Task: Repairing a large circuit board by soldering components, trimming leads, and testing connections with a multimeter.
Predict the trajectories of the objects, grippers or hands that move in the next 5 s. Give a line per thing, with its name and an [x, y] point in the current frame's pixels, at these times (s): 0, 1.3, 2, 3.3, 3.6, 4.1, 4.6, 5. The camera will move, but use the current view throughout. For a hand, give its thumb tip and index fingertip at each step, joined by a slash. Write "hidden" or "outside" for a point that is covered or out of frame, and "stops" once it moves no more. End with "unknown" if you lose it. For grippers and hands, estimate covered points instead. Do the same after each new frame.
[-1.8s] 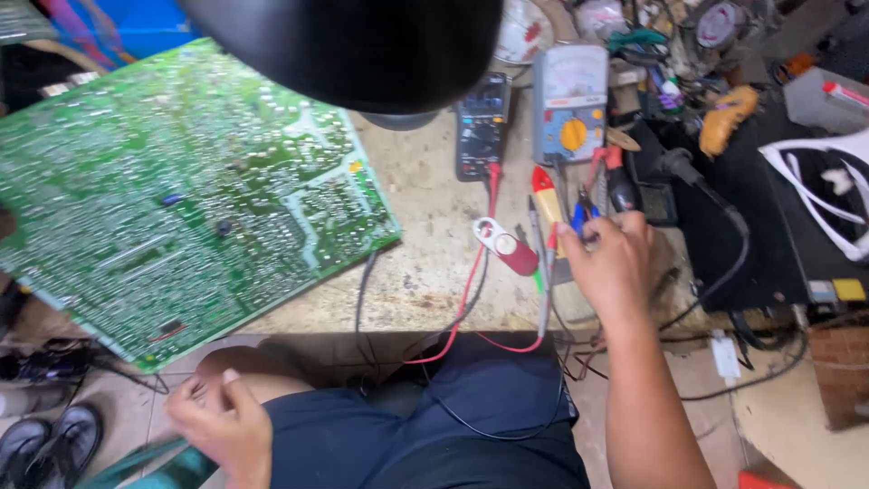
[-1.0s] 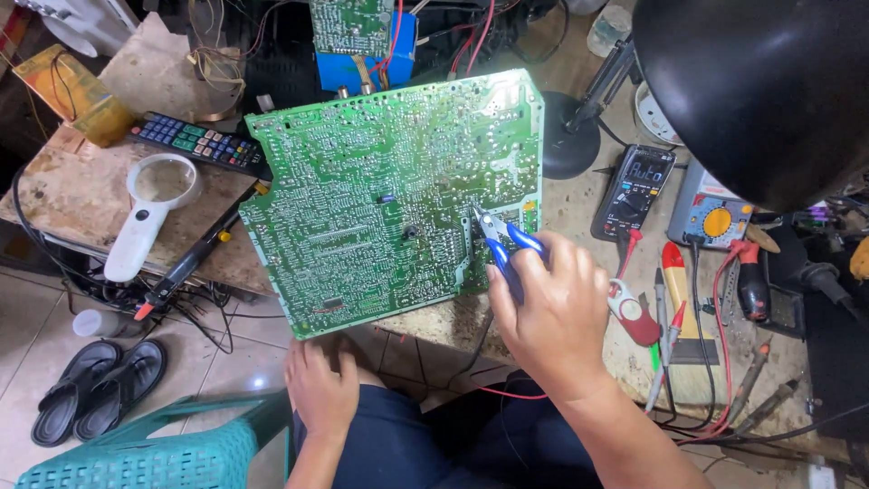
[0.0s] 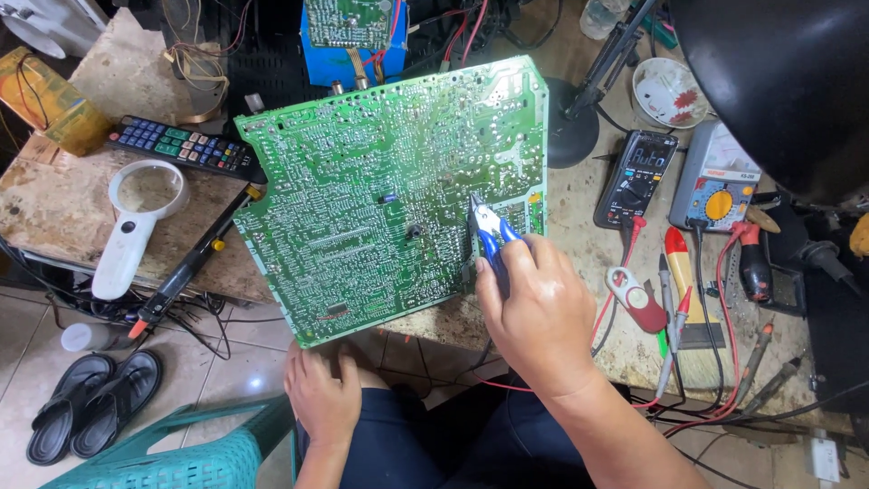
blue-handled flush cutters: [493, 234] [526, 203] [519, 200] [518, 196] [520, 199] [536, 207] [716, 287] [719, 291]
left hand: [343, 353]/[317, 346] [337, 358]/[319, 360] [341, 358]/[311, 340] [341, 358]/[314, 344] [341, 359]/[313, 343] [341, 357]/[314, 345] [244, 379]/[234, 376] [250, 288]/[232, 257]
right hand: [481, 261]/[510, 271] [534, 222]/[562, 213] [532, 214]/[569, 226] [534, 214]/[567, 207] [538, 222]/[563, 209] [546, 225]/[571, 214] [698, 311]/[721, 316] [627, 240]/[612, 208]

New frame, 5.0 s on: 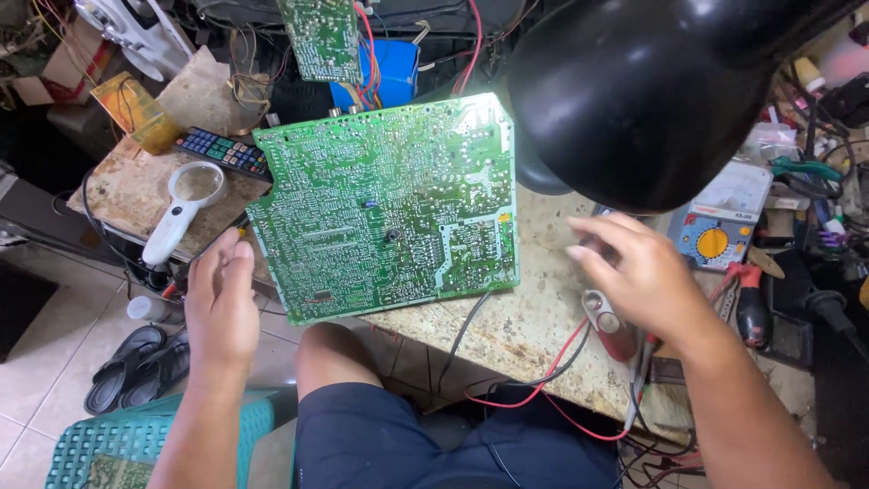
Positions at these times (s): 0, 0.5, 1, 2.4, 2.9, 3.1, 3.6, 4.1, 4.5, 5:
large green and yellow circuit board: [387, 208] [390, 213] [298, 240] [336, 219] [339, 226] [339, 226] [339, 226] [339, 226] [356, 234] [355, 228]
metal tweezers: hidden hidden [731, 309] [731, 309] [731, 309] [731, 309] [759, 303] [789, 297] [540, 229] [385, 204]
left hand: [238, 251]/[235, 230] [260, 242]/[250, 246] [139, 297]/[157, 272] [244, 290]/[239, 225] unknown
right hand: [573, 252]/[568, 223] [516, 223]/[518, 200] [492, 286]/[503, 282] [483, 288]/[479, 292] [769, 406]/[781, 394] [737, 393]/[745, 381] [707, 304]/[725, 325] [786, 303]/[793, 305] [557, 250]/[558, 233] [415, 235]/[413, 217]

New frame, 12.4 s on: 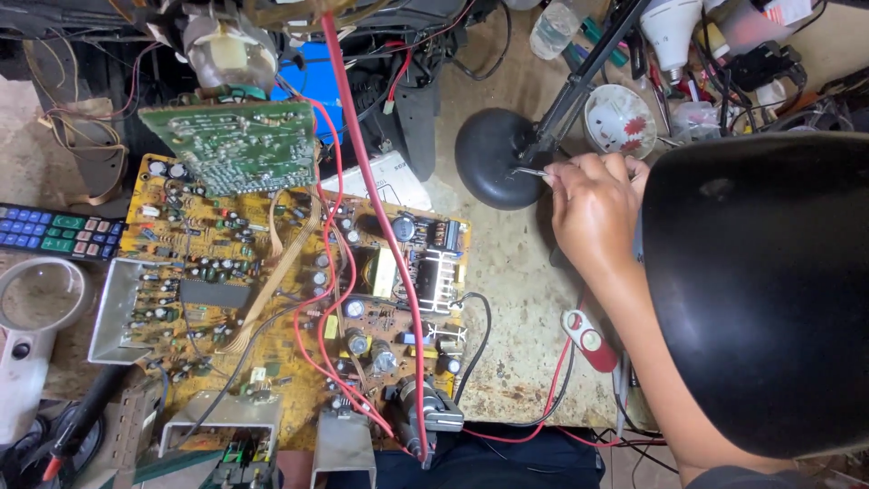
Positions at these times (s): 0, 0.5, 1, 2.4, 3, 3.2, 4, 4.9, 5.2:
large green and yellow circuit board: [278, 312] [278, 312] [278, 312] [320, 326] outside [311, 476] [347, 285] [344, 294] [344, 294]
metal tweezers: [535, 173] [533, 177] hidden [633, 337] stops
right hand: [548, 179]/[550, 176] [547, 180]/[548, 179] [603, 297]/[600, 285] [470, 363]/[462, 354] [559, 469]/[537, 441] [541, 440]/[523, 432] [497, 256]/[493, 238] [612, 394]/[609, 382] [611, 389]/[610, 382]

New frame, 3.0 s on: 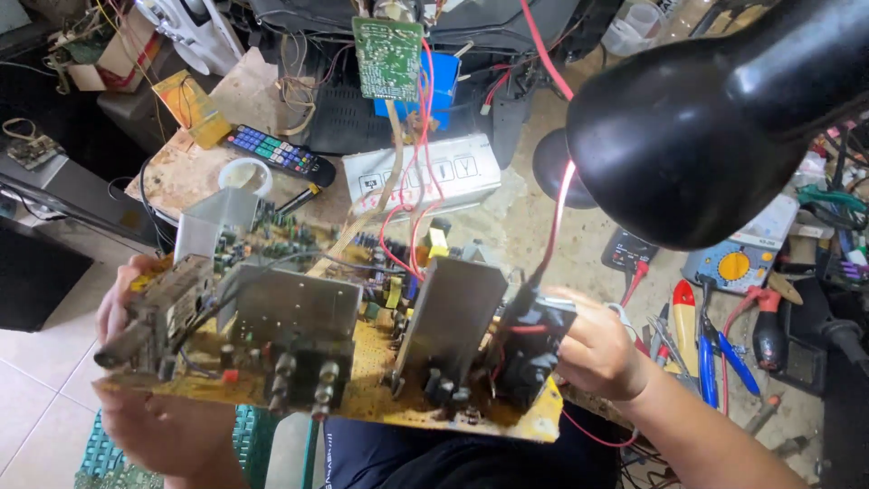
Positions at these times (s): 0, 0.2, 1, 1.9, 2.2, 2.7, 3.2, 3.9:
large green and yellow circuit board: [339, 333] [360, 294] [419, 203] [412, 203] stops
white magnifying glass: [242, 183] [242, 183] [242, 183] [242, 183] [242, 183] [232, 196] [244, 231] [452, 268]
left hand: [106, 375]/[144, 276] [157, 322]/[160, 272] [276, 231]/[288, 205] [308, 351]/[291, 344] [345, 361]/[333, 349] [231, 215]/[199, 203] [265, 239]/[223, 235] [453, 288]/[428, 268]
right hand: [536, 349]/[526, 332] [529, 329]/[514, 313] [539, 214]/[539, 201] [622, 360]/[622, 350] [626, 365]/[627, 360] [633, 355]/[636, 350] [629, 355]/[632, 349] [622, 351]/[625, 349]

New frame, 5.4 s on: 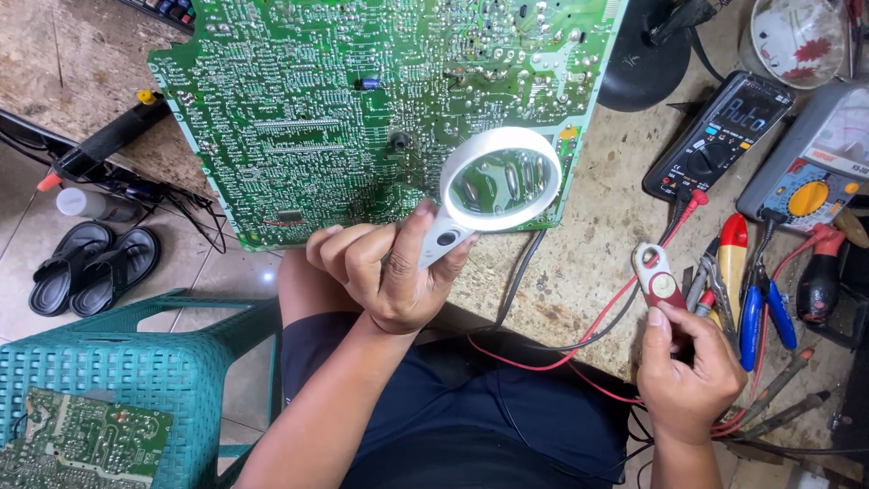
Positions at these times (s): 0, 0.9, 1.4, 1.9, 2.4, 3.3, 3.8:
white magnifying glass: [468, 215] [468, 216] [468, 216] [470, 217] [476, 211] [184, 176] hidden
left hand: [469, 250]/[423, 215] [470, 247]/[426, 215] [471, 248]/[426, 214] [470, 249]/[427, 212] [480, 240]/[432, 206] [197, 207]/[163, 178] [330, 284]/[355, 292]
right hand: [661, 314]/[665, 309] [661, 314]/[665, 309] [661, 312]/[665, 308] [662, 313]/[665, 309] [662, 313]/[665, 310] [712, 331]/[715, 324] outside

